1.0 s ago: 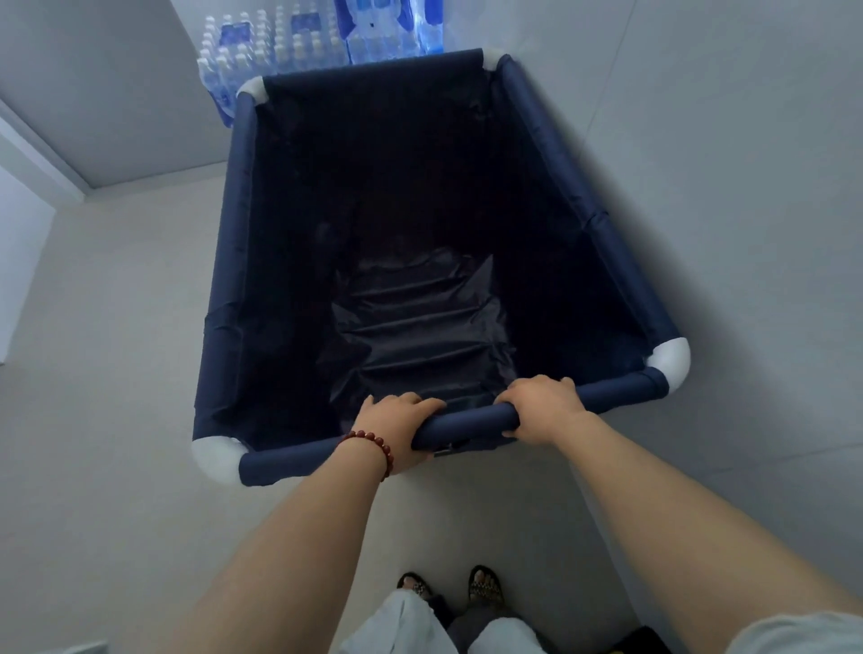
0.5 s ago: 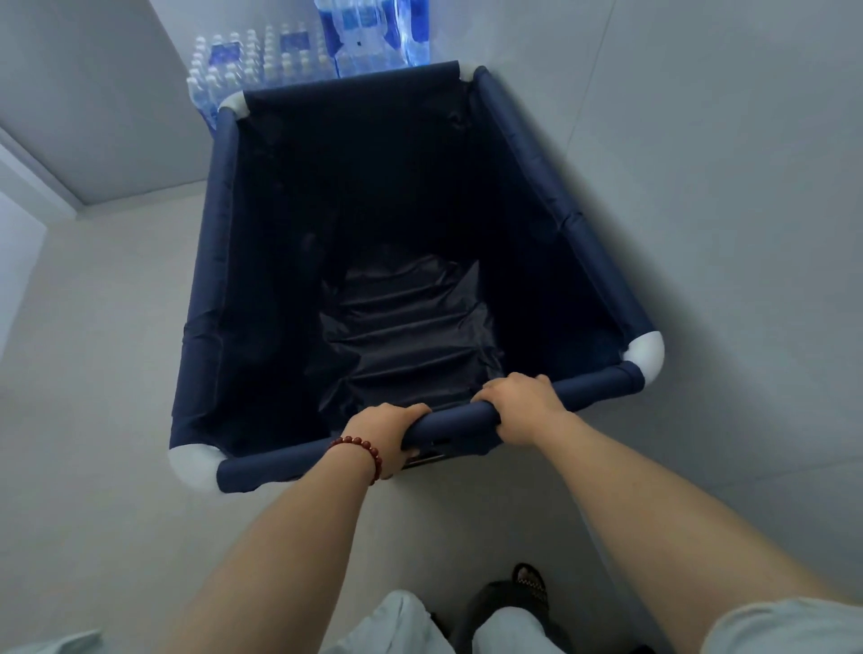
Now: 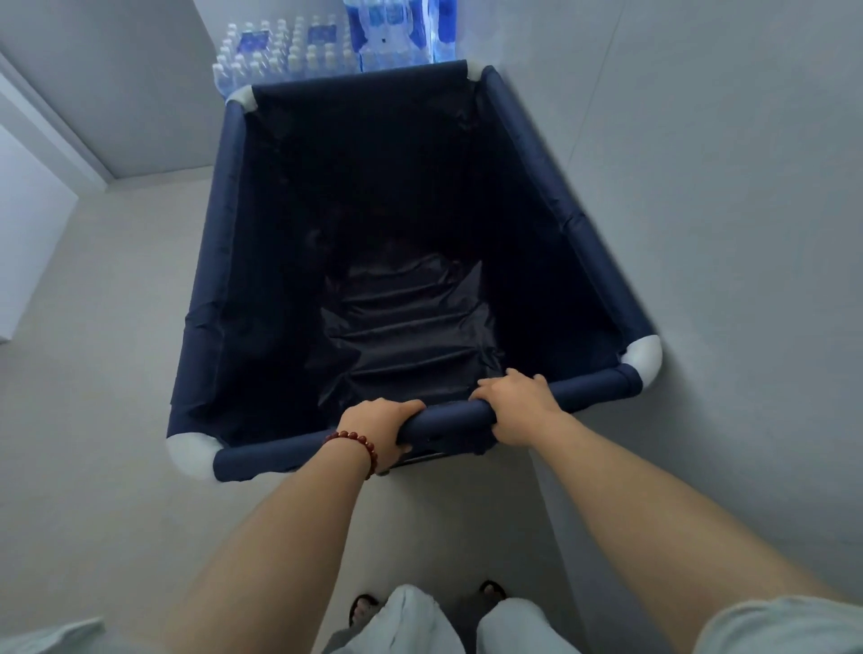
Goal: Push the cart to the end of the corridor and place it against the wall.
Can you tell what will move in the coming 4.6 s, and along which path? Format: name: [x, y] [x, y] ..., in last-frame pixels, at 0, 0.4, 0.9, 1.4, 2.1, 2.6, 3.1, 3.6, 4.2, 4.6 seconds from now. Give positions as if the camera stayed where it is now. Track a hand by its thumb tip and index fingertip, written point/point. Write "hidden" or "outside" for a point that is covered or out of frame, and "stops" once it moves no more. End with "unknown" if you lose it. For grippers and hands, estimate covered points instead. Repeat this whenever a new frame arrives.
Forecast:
navy fabric laundry cart: [394, 270] [403, 258] [411, 266] [405, 272] [391, 282] [385, 284] [384, 281] [404, 276] [413, 274] [413, 271]
left hand: [412, 438]/[425, 412] [413, 432]/[420, 399] [435, 442]/[423, 402] [401, 442]/[401, 405] [406, 444]/[408, 417] [406, 445]/[408, 421] [404, 447]/[407, 423] [404, 444]/[408, 419] [401, 440]/[402, 417] [402, 435]/[403, 412]
right hand: [497, 423]/[471, 405] [492, 416]/[476, 378] [479, 441]/[483, 386] [492, 432]/[487, 383] [490, 429]/[488, 380] [489, 433]/[490, 381] [490, 437]/[490, 390] [488, 439]/[483, 403] [488, 436]/[483, 408] [487, 429]/[481, 401]

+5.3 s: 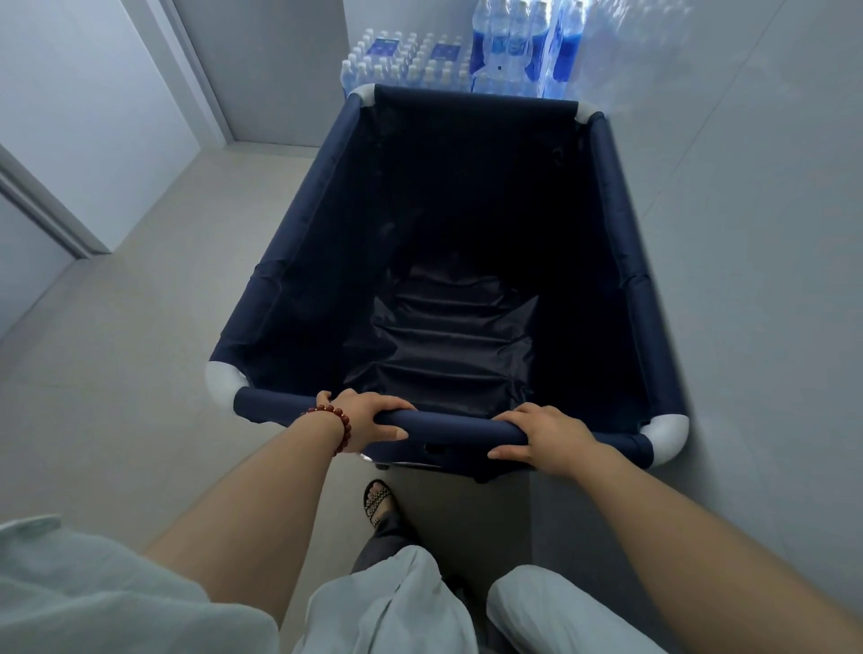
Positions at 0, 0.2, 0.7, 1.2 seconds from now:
navy fabric laundry cart: [461, 279] [459, 280] [450, 274] [416, 281]
left hand: [405, 427]/[416, 409] [405, 425]/[415, 407] [404, 423]/[412, 399] [369, 398]/[376, 358]
right hand: [487, 449]/[489, 421] [486, 448]/[488, 420] [486, 447]/[496, 408] [412, 408]/[439, 369]

